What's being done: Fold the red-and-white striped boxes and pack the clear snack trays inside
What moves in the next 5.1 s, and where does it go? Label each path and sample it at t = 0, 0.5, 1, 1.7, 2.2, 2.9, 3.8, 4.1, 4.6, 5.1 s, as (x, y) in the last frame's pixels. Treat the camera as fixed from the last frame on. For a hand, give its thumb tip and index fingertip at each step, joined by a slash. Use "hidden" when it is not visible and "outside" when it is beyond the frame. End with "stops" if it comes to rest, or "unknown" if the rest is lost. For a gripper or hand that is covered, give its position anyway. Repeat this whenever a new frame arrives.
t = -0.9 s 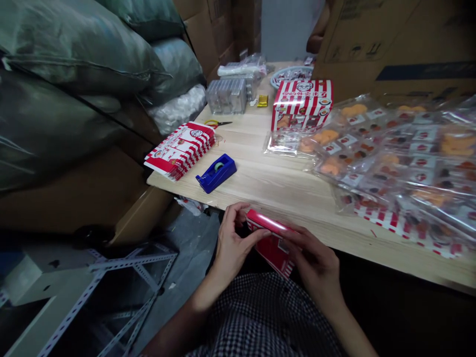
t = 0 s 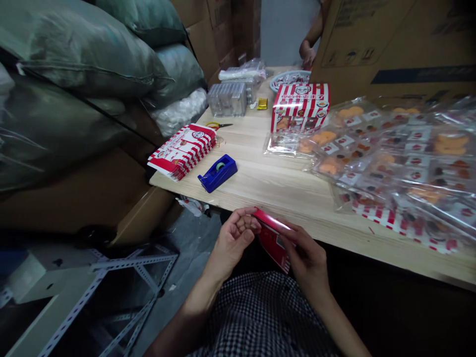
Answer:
red-and-white striped box: (274, 238) (272, 232) (267, 227) (280, 234) (283, 207) (299, 191) (287, 196) (287, 196) (287, 196) (262, 204)
clear snack tray with long orange piece: (292, 144) (292, 144) (292, 144) (292, 144) (292, 144) (293, 140) (271, 144) (262, 169) (304, 155) (304, 155)
clear snack tray with round orange pieces: hidden hidden hidden hidden hidden (377, 170) (355, 173) (367, 187) (290, 198) (198, 192)
left hand: (252, 230)/(257, 211) (260, 224)/(259, 228) (263, 226)/(253, 224) (276, 211)/(276, 197) (273, 204)/(276, 205) (284, 150)/(288, 147) (258, 135)/(261, 141) (248, 162)/(249, 163) (254, 190)/(257, 181) (187, 206)/(184, 199)
right hand: (285, 241)/(276, 229) (282, 244)/(273, 234) (279, 246)/(270, 235) (300, 211)/(297, 206) (314, 209)/(314, 198) (319, 205)/(327, 193) (347, 167)/(346, 158) (369, 181)/(363, 170) (325, 182)/(328, 170) (270, 222)/(264, 178)

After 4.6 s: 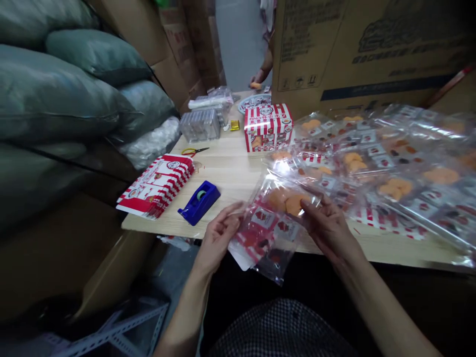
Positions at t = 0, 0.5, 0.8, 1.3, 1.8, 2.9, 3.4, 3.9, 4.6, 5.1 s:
red-and-white striped box: (253, 238) (249, 233) (254, 230) (260, 238) (263, 237) (266, 238) (268, 235) (264, 241) (255, 257) (267, 245)
clear snack tray with round orange pieces: (275, 224) (174, 240) (178, 297) (190, 265) (193, 258) (201, 260) (214, 258) (215, 252) (217, 242) (246, 221)
left hand: (238, 221)/(240, 207) (165, 254)/(162, 245) (162, 289)/(165, 270) (186, 255)/(181, 251) (187, 249)/(182, 240) (197, 249)/(192, 242) (212, 247)/(206, 241) unknown
right hand: (304, 200)/(304, 186) (261, 250)/(246, 203) (273, 243)/(237, 218) (268, 261)/(242, 225) (266, 262)/(246, 224) (267, 266)/(248, 226) (266, 263)/(249, 224) (262, 268)/(246, 229) (250, 280)/(248, 230) (258, 269)/(281, 220)

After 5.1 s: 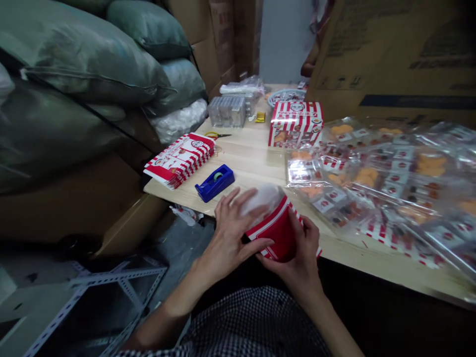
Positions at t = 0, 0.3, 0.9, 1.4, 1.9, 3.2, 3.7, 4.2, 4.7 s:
red-and-white striped box: (277, 228) (279, 243) (279, 276) (275, 285) (277, 282) (281, 285) (280, 283) (278, 286) (278, 289)
left hand: (272, 244)/(268, 210) (270, 228)/(254, 198) (265, 243)/(259, 231) (260, 240)/(257, 249) (264, 237)/(258, 235) (279, 240)/(285, 241) (274, 246)/(284, 240) (267, 248)/(276, 245) (211, 198)/(209, 190)
right hand: (262, 250)/(294, 210) (289, 250)/(317, 222) (303, 256)/(305, 237) (294, 251)/(293, 259) (298, 248)/(297, 254) (297, 245)/(288, 239) (300, 254)/(288, 240) (296, 260)/(289, 249) (300, 253)/(296, 252)

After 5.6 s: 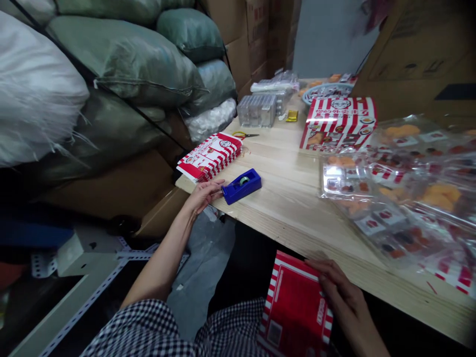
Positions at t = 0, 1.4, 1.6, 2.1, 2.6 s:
red-and-white striped box: (297, 307) (297, 267) (299, 276) (277, 286) (317, 292)
left hand: (222, 186)/(222, 189) (294, 267)/(293, 277) (295, 266)/(282, 279) (245, 279)/(255, 289) (278, 331)/(300, 305)
right hand: (321, 277)/(309, 266) (310, 286)/(301, 269) (320, 292)/(311, 274) outside/(272, 327) outside/(372, 320)

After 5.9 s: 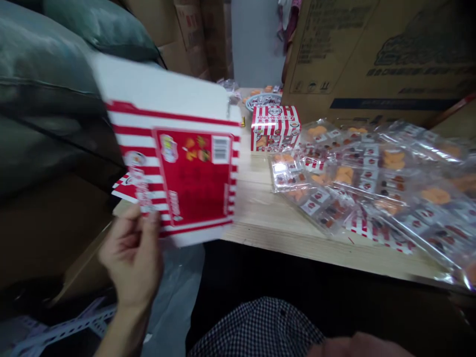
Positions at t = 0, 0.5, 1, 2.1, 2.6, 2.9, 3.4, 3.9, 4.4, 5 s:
red-and-white striped box: (178, 164) (292, 255) (296, 261) (277, 279) (279, 283) (278, 289) (279, 294) (279, 304) (281, 300) (283, 302)
left hand: (157, 212)/(147, 196) (266, 261)/(262, 237) (297, 282)/(286, 252) (260, 248)/(245, 221) (256, 245)/(256, 236) (256, 246)/(258, 249) (254, 238)/(253, 236) (258, 247)/(260, 243) (263, 245)/(266, 234) (269, 245)/(272, 238)

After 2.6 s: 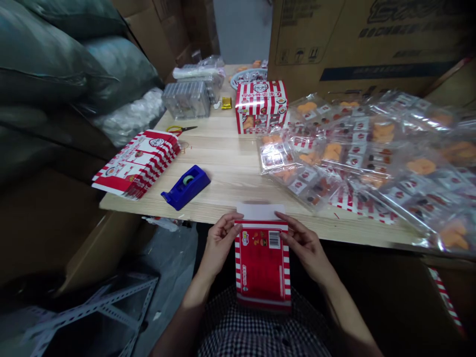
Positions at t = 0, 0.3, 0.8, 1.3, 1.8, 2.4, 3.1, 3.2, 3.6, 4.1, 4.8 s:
red-and-white striped box: (263, 260) (261, 265) (262, 269) (261, 278) (264, 275) (265, 276) (267, 277) (267, 276) (268, 279) (269, 286) (268, 264)
left hand: (240, 226)/(241, 219) (240, 227)/(243, 230) (238, 219)/(238, 218) (242, 229)/(245, 224) (247, 226)/(251, 215) (253, 225)/(257, 219) (256, 225)/(263, 218) (257, 224)/(264, 219) (257, 230)/(266, 228) (254, 251)/(265, 231) (247, 231)/(256, 227)
right hand: (283, 235)/(278, 214) (279, 229)/(273, 226) (274, 220)/(271, 214) (276, 226)/(275, 227) (273, 225)/(264, 213) (268, 226)/(264, 218) (276, 226)/(267, 220) (275, 225)/(266, 221) (277, 231)/(270, 228) (289, 246)/(274, 232) (291, 246)/(282, 235)

